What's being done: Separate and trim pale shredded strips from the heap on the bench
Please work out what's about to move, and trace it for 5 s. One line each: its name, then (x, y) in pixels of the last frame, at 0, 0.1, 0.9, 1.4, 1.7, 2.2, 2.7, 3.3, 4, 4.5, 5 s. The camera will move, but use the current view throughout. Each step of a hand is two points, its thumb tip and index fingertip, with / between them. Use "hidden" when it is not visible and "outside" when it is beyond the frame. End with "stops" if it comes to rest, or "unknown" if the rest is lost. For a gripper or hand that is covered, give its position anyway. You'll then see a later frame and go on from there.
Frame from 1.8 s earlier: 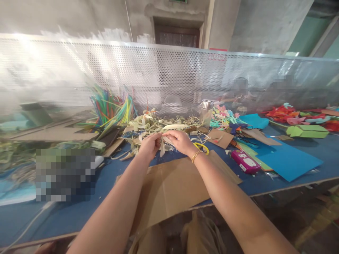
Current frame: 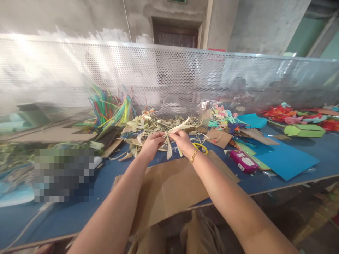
pale leaf strips: (168, 134) (168, 134) (163, 132) (166, 135) (165, 135) (166, 135) (163, 133) (161, 133) (169, 133) stops
right hand: (170, 134)/(171, 137) (169, 134)/(171, 138) (167, 134)/(166, 132) (169, 133)/(168, 133) (169, 135)/(165, 130) (167, 135)/(169, 134) (166, 136)/(165, 137) (165, 138)/(161, 138) (170, 132)/(171, 133) (169, 135)/(169, 134) (169, 134)/(168, 136)

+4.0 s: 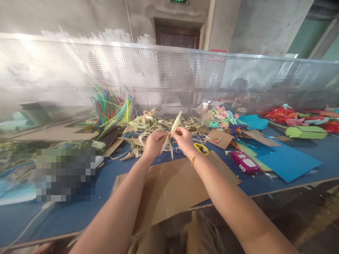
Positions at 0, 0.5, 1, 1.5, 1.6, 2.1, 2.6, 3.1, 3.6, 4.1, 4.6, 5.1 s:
pale leaf strips: (170, 133) (172, 134) (172, 134) (172, 134) (172, 134) (173, 135) (169, 136) (168, 135) (170, 134) (170, 134) (171, 136) (177, 142)
left hand: (168, 136)/(171, 138) (168, 133)/(168, 134) (168, 137)/(166, 137) (169, 137)/(167, 138) (169, 137)/(167, 138) (171, 138)/(168, 141) (166, 135)/(164, 138) (168, 135)/(164, 135) (169, 137)/(167, 133) (172, 138)/(167, 137) (172, 141)/(171, 140) (177, 152)/(177, 151)
right hand: (172, 133)/(172, 134) (171, 135)/(170, 134) (170, 134)/(170, 136) (170, 135)/(170, 135) (169, 135)/(169, 135) (178, 126)/(174, 127) (170, 131)/(169, 133) (168, 136)/(168, 141) (169, 136)/(171, 140) (169, 135)/(170, 134) (171, 135)/(171, 137) (177, 127)/(178, 128)

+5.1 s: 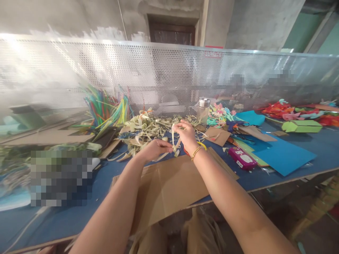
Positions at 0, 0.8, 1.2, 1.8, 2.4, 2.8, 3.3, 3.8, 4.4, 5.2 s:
pale leaf strips: (174, 141) (169, 136) (171, 137) (160, 134) (157, 137) (161, 135) (161, 132) (156, 132) (155, 132) (167, 135)
left hand: (174, 151)/(174, 150) (170, 139)/(169, 141) (170, 141)/(170, 141) (161, 132)/(159, 132) (158, 131)/(157, 132) (162, 133)/(161, 133) (162, 136)/(165, 138) (163, 138)/(161, 137) (165, 137)/(163, 138) (170, 137)/(168, 141)
right hand: (174, 126)/(174, 127) (168, 130)/(170, 135) (171, 128)/(172, 132) (162, 141)/(165, 146) (158, 146)/(163, 150) (164, 136)/(166, 137) (159, 136)/(160, 127) (154, 143)/(153, 145) (158, 136)/(155, 133) (166, 132)/(167, 134)

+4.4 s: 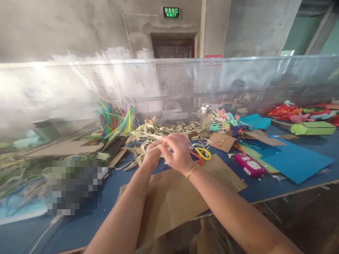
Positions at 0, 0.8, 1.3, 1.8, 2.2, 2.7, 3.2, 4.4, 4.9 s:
pale leaf strips: (160, 140) (172, 143) (174, 144) (168, 139) (171, 141) (171, 141) (168, 143) (169, 142) (169, 146)
left hand: (170, 145)/(168, 146) (174, 145)/(173, 148) (177, 148)/(176, 150) (169, 142)/(169, 141) (172, 145)/(171, 142) (174, 146)/(173, 143) (170, 145)/(168, 144) (170, 142)/(169, 146) (169, 143)/(164, 145)
right hand: (163, 145)/(160, 141) (171, 139)/(172, 142) (173, 138)/(174, 140) (170, 143)/(171, 142) (175, 139)/(175, 140) (171, 141)/(172, 142) (173, 142)/(173, 146) stops

